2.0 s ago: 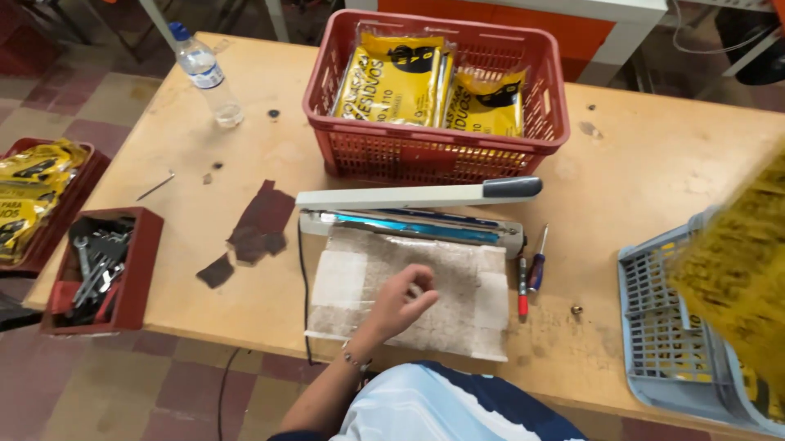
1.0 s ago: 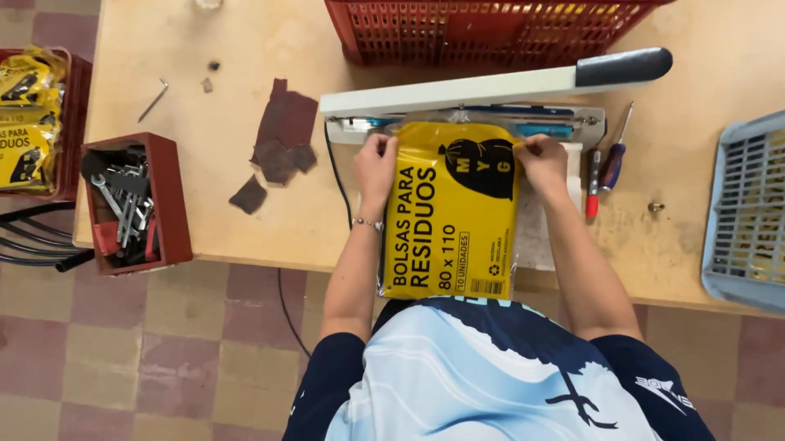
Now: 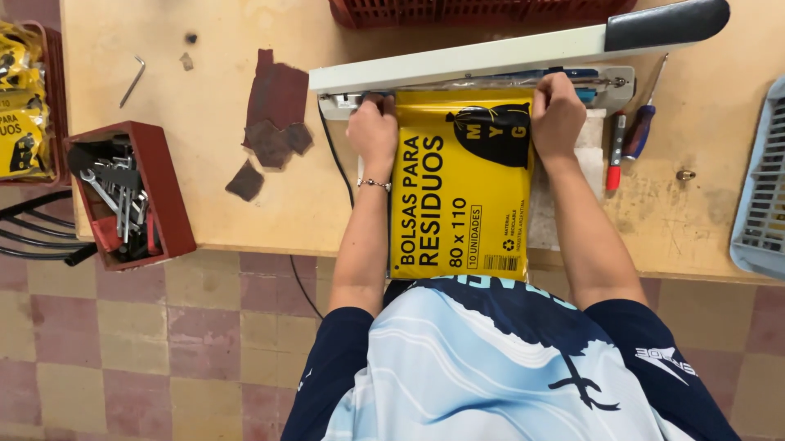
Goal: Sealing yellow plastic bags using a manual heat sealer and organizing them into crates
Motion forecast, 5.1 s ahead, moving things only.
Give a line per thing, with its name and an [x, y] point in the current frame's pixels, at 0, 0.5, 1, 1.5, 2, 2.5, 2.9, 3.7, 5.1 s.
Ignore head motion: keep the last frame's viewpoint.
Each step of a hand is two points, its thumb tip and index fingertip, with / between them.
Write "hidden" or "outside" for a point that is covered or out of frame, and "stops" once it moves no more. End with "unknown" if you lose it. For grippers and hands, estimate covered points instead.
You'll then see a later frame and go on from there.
yellow pack of trash bags: [462, 184] [461, 183] [460, 180] [443, 196] [441, 193] [441, 187] [440, 187] [444, 184] [468, 198]
white heat sealer lever with black handle: [518, 51] [518, 51] [505, 58] [466, 90] [463, 82] [465, 78] [464, 76] [467, 76] [509, 68]
left hand: [387, 96]/[384, 105] [385, 102]/[385, 108] [385, 101]/[381, 108] [383, 107]/[376, 111] [397, 109]/[385, 117] [418, 142]/[380, 118] [417, 146]/[380, 124] [422, 143]/[383, 126] [406, 155]/[408, 161]
right hand: [545, 88]/[541, 91] [537, 85]/[532, 84] [500, 26]/[509, 35] [489, 53]/[503, 70] [483, 46]/[494, 57] [490, 50]/[497, 65] [489, 48]/[496, 66] [486, 49]/[495, 63] [542, 153]/[548, 156]

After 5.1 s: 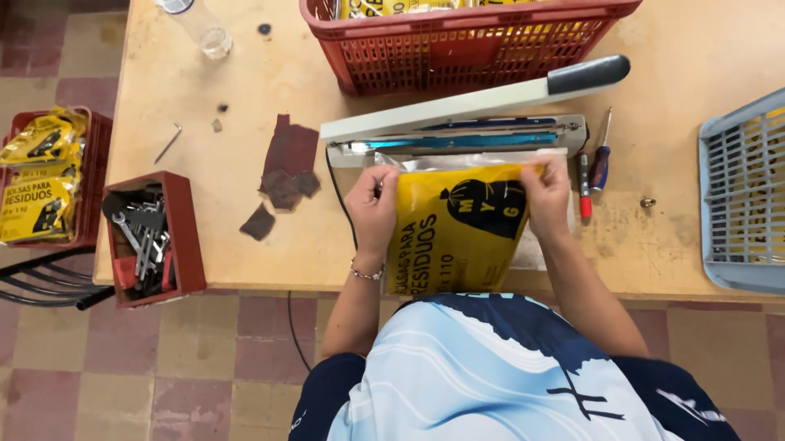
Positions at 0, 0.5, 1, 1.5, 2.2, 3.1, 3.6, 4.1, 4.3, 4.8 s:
yellow pack of trash bags: [456, 229] [425, 189] outside outside stops
yellow pack of trash bags: hidden hidden hidden outside outside outside [632, 198] [463, 216] [450, 210] [441, 237]
left hand: [396, 165]/[398, 170] [350, 173]/[321, 163] [318, 201]/[294, 188] [406, 196]/[398, 180] [544, 225]/[539, 209] [602, 200]/[604, 185] [550, 238]/[550, 198] [423, 190]/[425, 181] [422, 195]/[403, 183] [411, 208]/[405, 189]
right hand: [512, 175]/[518, 177] [473, 196]/[480, 180] outside outside outside unknown

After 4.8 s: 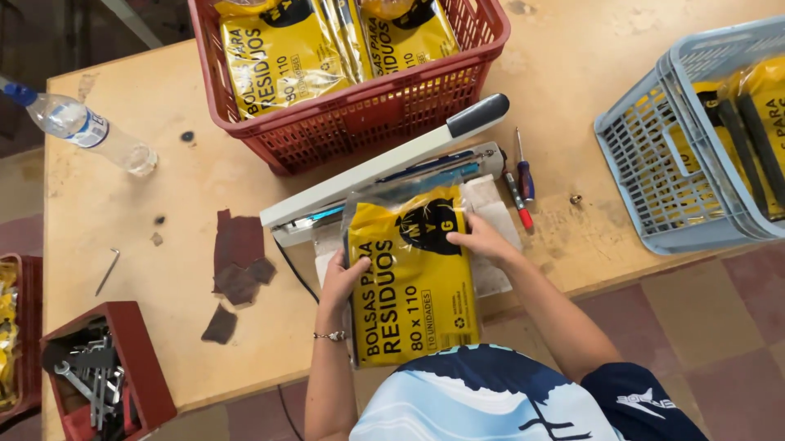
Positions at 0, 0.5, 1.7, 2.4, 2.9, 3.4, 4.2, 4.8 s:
yellow pack of trash bags: [410, 277] [410, 271] [406, 259] [408, 263] [401, 271] [397, 268] stops
white heat sealer lever with black handle: [386, 164] [386, 164] [386, 164] [386, 177] [377, 185] [374, 184] stops
left hand: [374, 257]/[364, 240] [344, 225]/[341, 229] [325, 213]/[325, 220] [324, 216]/[323, 223] [335, 222]/[322, 228] [348, 228]/[323, 229] stops
right hand: [438, 240]/[448, 220] [443, 192]/[443, 186] [434, 174]/[431, 171] [394, 152]/[405, 156] [381, 158]/[398, 163] [376, 159]/[397, 162] [375, 154]/[401, 167] [373, 151]/[385, 150]

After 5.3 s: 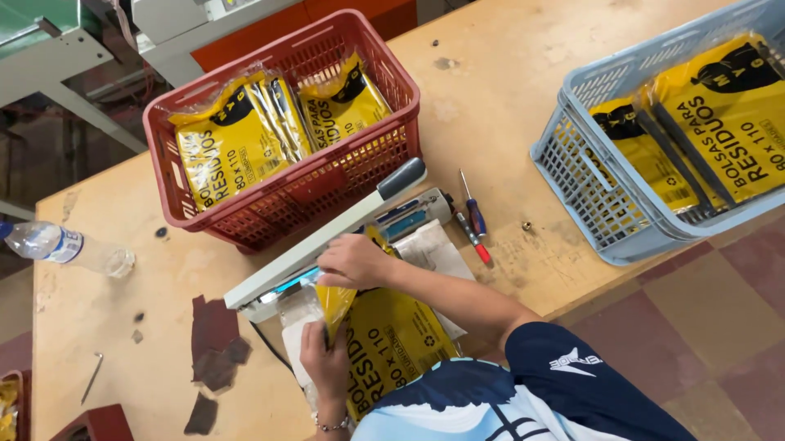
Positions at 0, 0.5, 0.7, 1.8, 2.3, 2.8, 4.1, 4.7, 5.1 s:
yellow pack of trash bags: [386, 331] [389, 332] [387, 335] [339, 328] [216, 114] [233, 140] stops
yellow pack of trash bags: [726, 116] [726, 116] [726, 116] [726, 116] [726, 116] [726, 116] [743, 116] [756, 111] [766, 114]
left hand: [341, 322]/[330, 323] [317, 334]/[323, 338] [313, 343]/[325, 350] [233, 403]/[217, 405] unknown
right hand: [317, 281]/[329, 270] [321, 345]/[342, 316] [331, 339]/[352, 313] [386, 300]/[384, 292] [237, 71]/[266, 54] outside [656, 136]/[694, 104] [677, 108]/[692, 117] [720, 90]/[730, 102]

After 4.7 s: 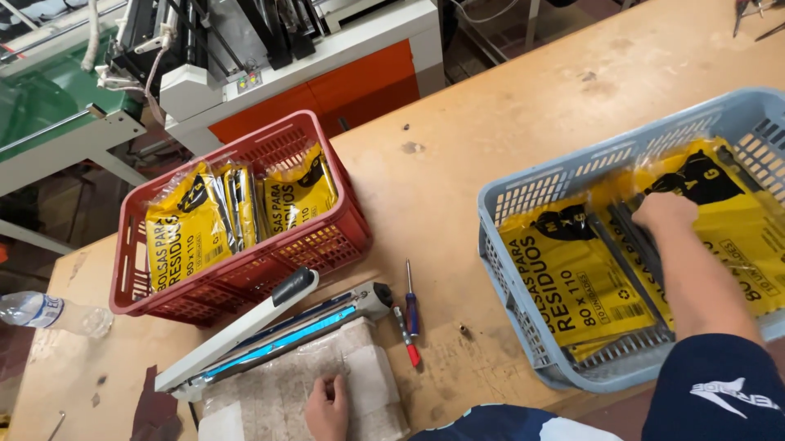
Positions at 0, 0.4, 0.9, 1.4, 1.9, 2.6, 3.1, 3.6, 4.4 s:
yellow pack of trash bags: [718, 227] [716, 240] [683, 203] [344, 295] [293, 418] [291, 429] [294, 419] [271, 438] [271, 433]
left hand: [339, 379]/[337, 379] [337, 378]/[337, 380] [337, 382]/[337, 385] [381, 385]/[325, 348] outside [236, 425]/[235, 437] [250, 372]/[249, 377] [230, 377]/[233, 382] [231, 376]/[233, 382]
right hand: [633, 212]/[653, 222] [666, 204]/[681, 217] [716, 134]/[717, 149] [326, 283]/[325, 283] [327, 353]/[339, 287] [313, 365]/[320, 346] [339, 325]/[352, 324] [336, 336]/[341, 331] [325, 325]/[321, 327]

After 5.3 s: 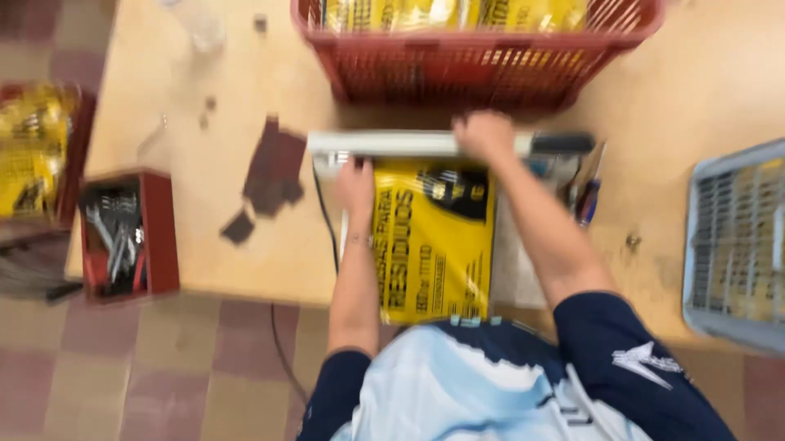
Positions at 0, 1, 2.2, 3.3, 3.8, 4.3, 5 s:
yellow pack of trash bags: [433, 239] [431, 217] [431, 230] [447, 252] [444, 254] [411, 258] outside
white heat sealer lever with black handle: [449, 143] [442, 145] [449, 141] [479, 143] stops
left hand: [365, 161]/[363, 166] [393, 186]/[371, 187] [400, 194]/[373, 190] [388, 173]/[391, 185] [382, 178]/[386, 182] [348, 199]/[348, 197] [307, 272]/[274, 258]
right hand: [454, 119]/[471, 132] [459, 125]/[463, 134] [452, 111]/[460, 120] [443, 174]/[452, 178] [499, 178]/[505, 178] [433, 274]/[434, 260] outside

